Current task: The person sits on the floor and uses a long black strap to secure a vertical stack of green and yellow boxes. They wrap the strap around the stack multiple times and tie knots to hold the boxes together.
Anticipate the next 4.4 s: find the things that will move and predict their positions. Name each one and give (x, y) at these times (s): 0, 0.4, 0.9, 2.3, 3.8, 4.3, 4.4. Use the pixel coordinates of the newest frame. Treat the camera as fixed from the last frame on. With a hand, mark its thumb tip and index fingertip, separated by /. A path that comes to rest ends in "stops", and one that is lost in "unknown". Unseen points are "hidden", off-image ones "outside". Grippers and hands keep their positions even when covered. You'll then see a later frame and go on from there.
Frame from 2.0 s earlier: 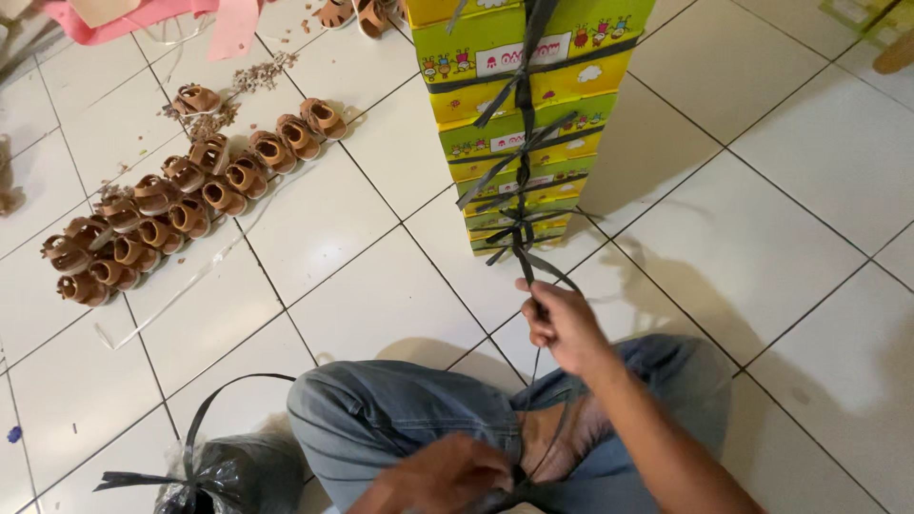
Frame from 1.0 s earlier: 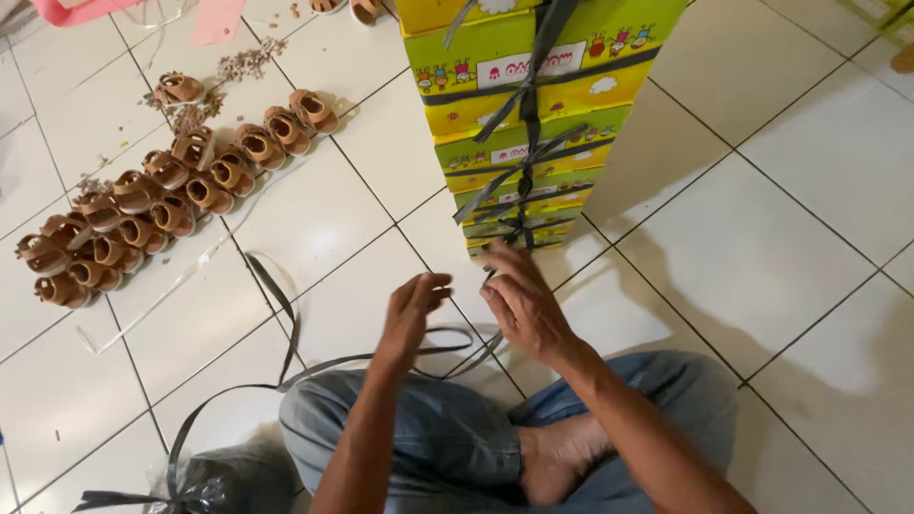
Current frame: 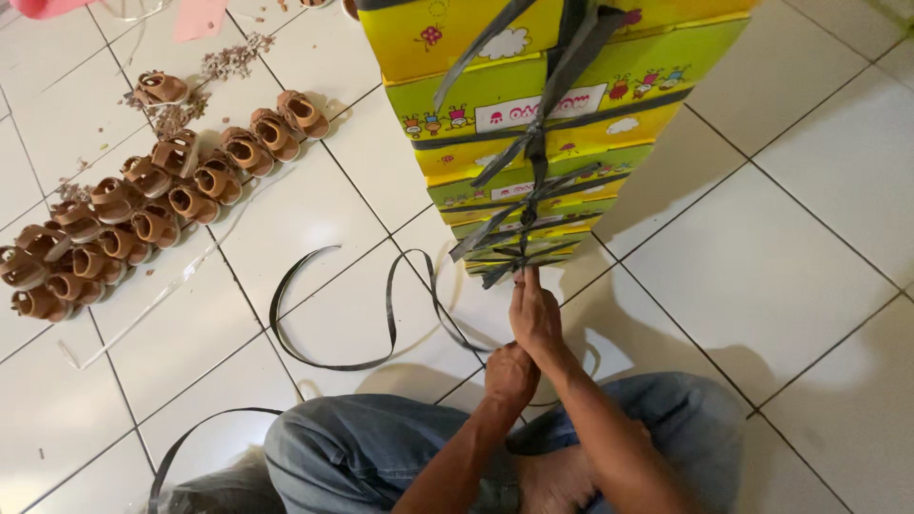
long black strap: (426, 286) (417, 264) (431, 331) (547, 369) (525, 348) (525, 343) (522, 334)
left hand: (535, 353)/(533, 355) (519, 340)/(528, 322) (528, 261)/(518, 221) (518, 239)/(523, 224) (478, 278)/(476, 276) (520, 261)/(511, 264) (512, 262)/(504, 267)
right hand: (516, 274)/(518, 272) (530, 297)/(529, 291) (530, 224)/(531, 237) (551, 231)/(557, 208) (510, 240)/(508, 237) (534, 304)/(528, 301) (535, 309)/(531, 303)

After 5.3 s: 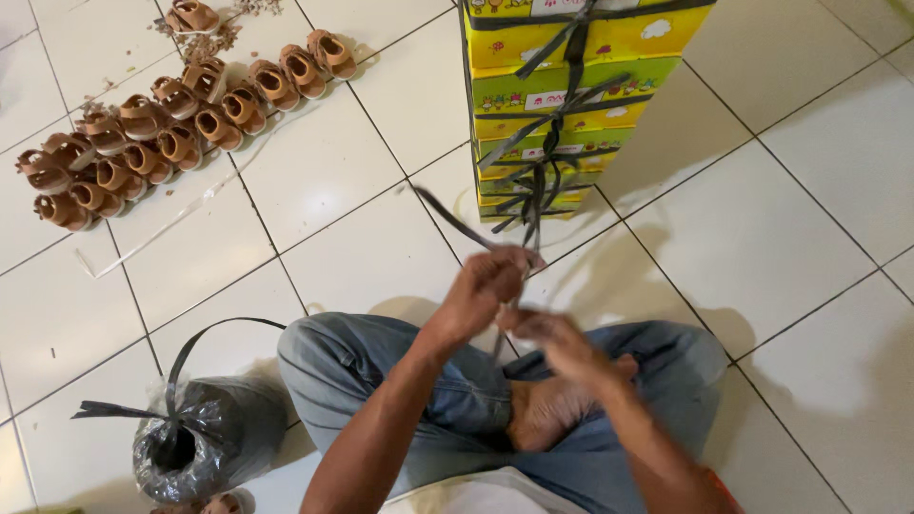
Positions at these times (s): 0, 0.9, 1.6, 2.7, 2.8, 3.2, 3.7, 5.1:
long black strap: (511, 293) (509, 298) (490, 250) (468, 255) (480, 264) (513, 276) (492, 277) (677, 199)
left hand: (523, 276)/(535, 281) (485, 291)/(495, 281) (480, 186)/(475, 174) (499, 256)/(495, 246) (498, 278)/(500, 278) (494, 240)/(511, 236) (517, 310)/(527, 295) (516, 137)/(518, 122)
right hand: (513, 339)/(502, 337) (559, 254)/(563, 231) (585, 190)/(592, 187) (510, 228)/(506, 227) (511, 214)/(496, 210) (508, 304)/(508, 298) (528, 212)/(522, 205) (733, 110)/(728, 90)

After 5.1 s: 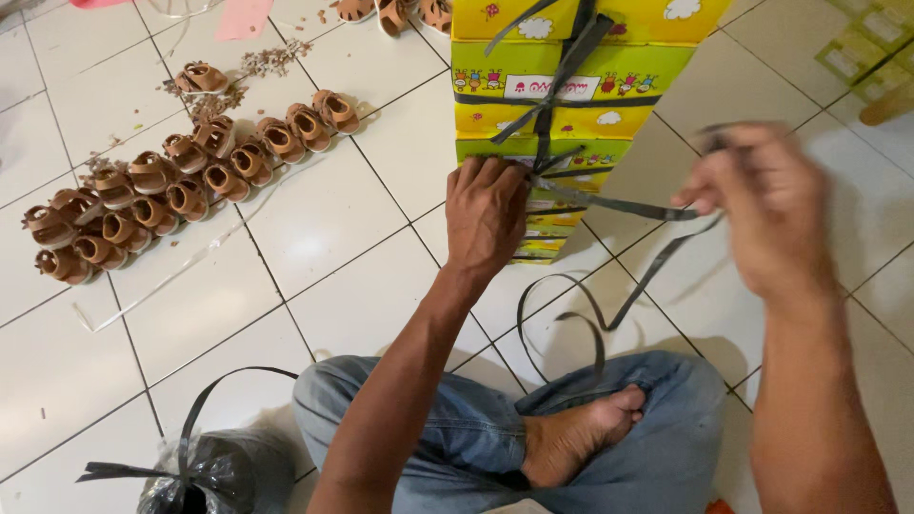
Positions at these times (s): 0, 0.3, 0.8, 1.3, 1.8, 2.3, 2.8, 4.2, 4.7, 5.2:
long black strap: (671, 243) (576, 256) (572, 262) (601, 245) (483, 283) (539, 296) (399, 331) (784, 69) (607, 203) (610, 267)
left hand: (523, 190)/(525, 177) (522, 189)/(524, 178) (526, 192)/(528, 182) (512, 207)/(496, 189) (450, 352)/(459, 374) (433, 259)/(441, 261) (49, 383)/(38, 406) (544, 114)/(541, 101) (533, 112)/(538, 100) (518, 126)/(526, 108)
right hand: (716, 169)/(710, 152) (568, 166)/(580, 162) (561, 192)/(574, 164) (596, 200)/(602, 181) (511, 256)/(502, 241) (526, 339)/(510, 321) (529, 248)/(529, 241) outside/(913, 101) (588, 84)/(599, 80) (577, 105)/(585, 86)

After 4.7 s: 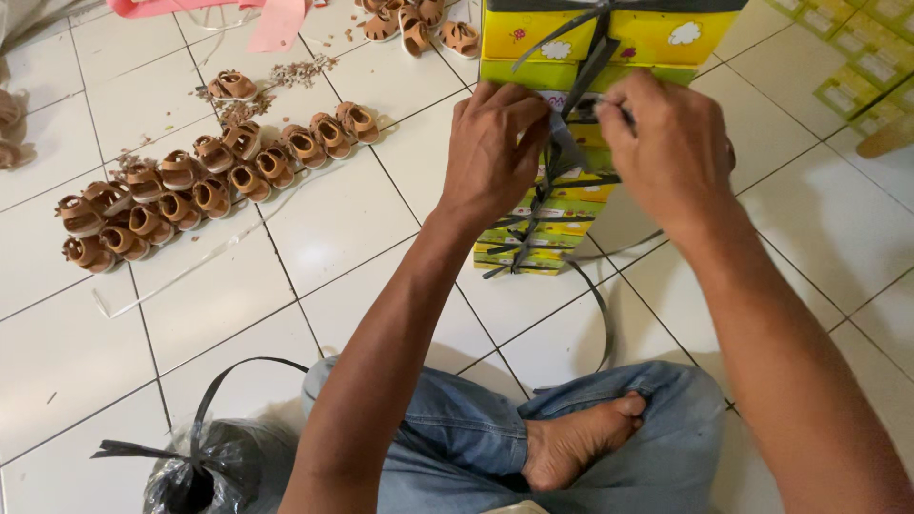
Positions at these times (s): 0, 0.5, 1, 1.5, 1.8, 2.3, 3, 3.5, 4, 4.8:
long black strap: (607, 214) (611, 272) (550, 170) (593, 251) (590, 245) (492, 216) (469, 263) (419, 315) (496, 303) (545, 299)
left hand: (542, 128)/(547, 118) (528, 140)/(536, 124) (517, 139)/(531, 129) (513, 172)/(501, 138) (522, 149)/(516, 142) (455, 300)/(453, 302) (459, 290)/(466, 309) (212, 497)/(199, 503) (471, 307)/(473, 276) (471, 244)/(495, 204)
right hand: (593, 105)/(603, 103) (582, 122)/(590, 107) (581, 132)/(581, 123) (576, 121)/(573, 110) (585, 124)/(589, 101) (497, 211)/(499, 208) (502, 373)/(488, 365) (528, 190)/(513, 184) (447, 424)/(449, 422) (530, 190)/(530, 184)

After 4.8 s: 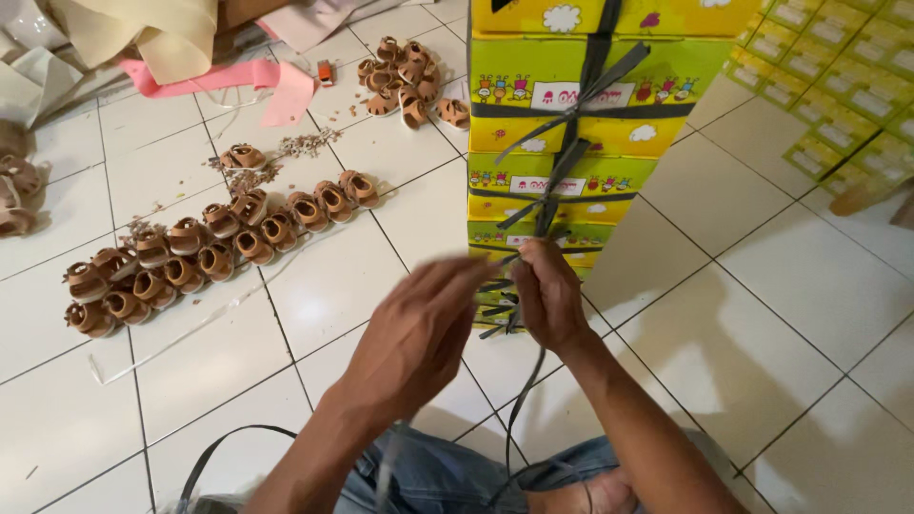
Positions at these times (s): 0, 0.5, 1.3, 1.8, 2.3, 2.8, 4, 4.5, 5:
long black strap: (536, 364) (543, 279) (717, 242) (724, 263) (631, 228) (650, 184) (451, 265) (505, 300) (570, 207)
left hand: (463, 313)/(484, 275) (530, 179)/(543, 109) (573, 126)/(563, 124) (555, 127)/(554, 122) (560, 130)/(559, 121) (555, 128)/(556, 125) (380, 355)/(377, 377) (316, 368)/(301, 386) (559, 292)/(555, 286)
right hand: (518, 259)/(518, 253) (530, 317)/(536, 316) (845, 126)/(809, 159) (702, 141)/(695, 125) (615, 119)/(607, 101) (617, 112)/(625, 95) (518, 260)/(511, 226) (497, 336)/(499, 325) (565, 222)/(538, 208)

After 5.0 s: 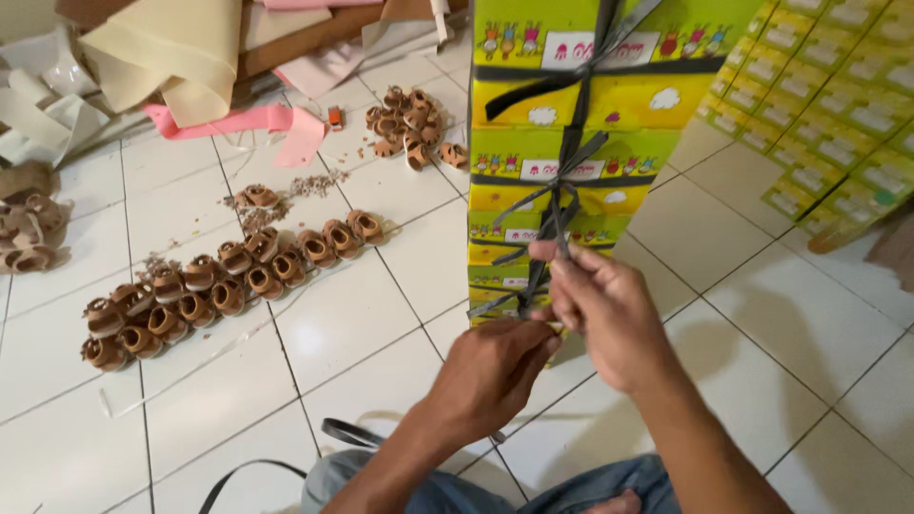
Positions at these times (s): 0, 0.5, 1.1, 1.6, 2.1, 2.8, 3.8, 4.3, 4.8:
long black strap: (557, 257) (528, 374) (611, 360) (784, 260) (785, 225) (668, 199) (686, 217) (653, 237) (631, 227)
left hand: (549, 333)/(546, 327) (552, 140)/(585, 66) (550, 111)/(550, 68) (570, 81)/(567, 70) (567, 71)/(558, 78) (560, 69)/(553, 73) (562, 67)/(551, 79) (530, 139)/(527, 101) (554, 126)/(572, 94)
right hand: (554, 270)/(530, 257) (525, 279)/(525, 286) (635, 219)/(637, 220) (866, 56)/(818, 80) (714, 62)/(733, 28) (625, 60)/(630, 42) (607, 97)/(615, 36) (606, 63)/(625, 34) (617, 68)/(649, 30)

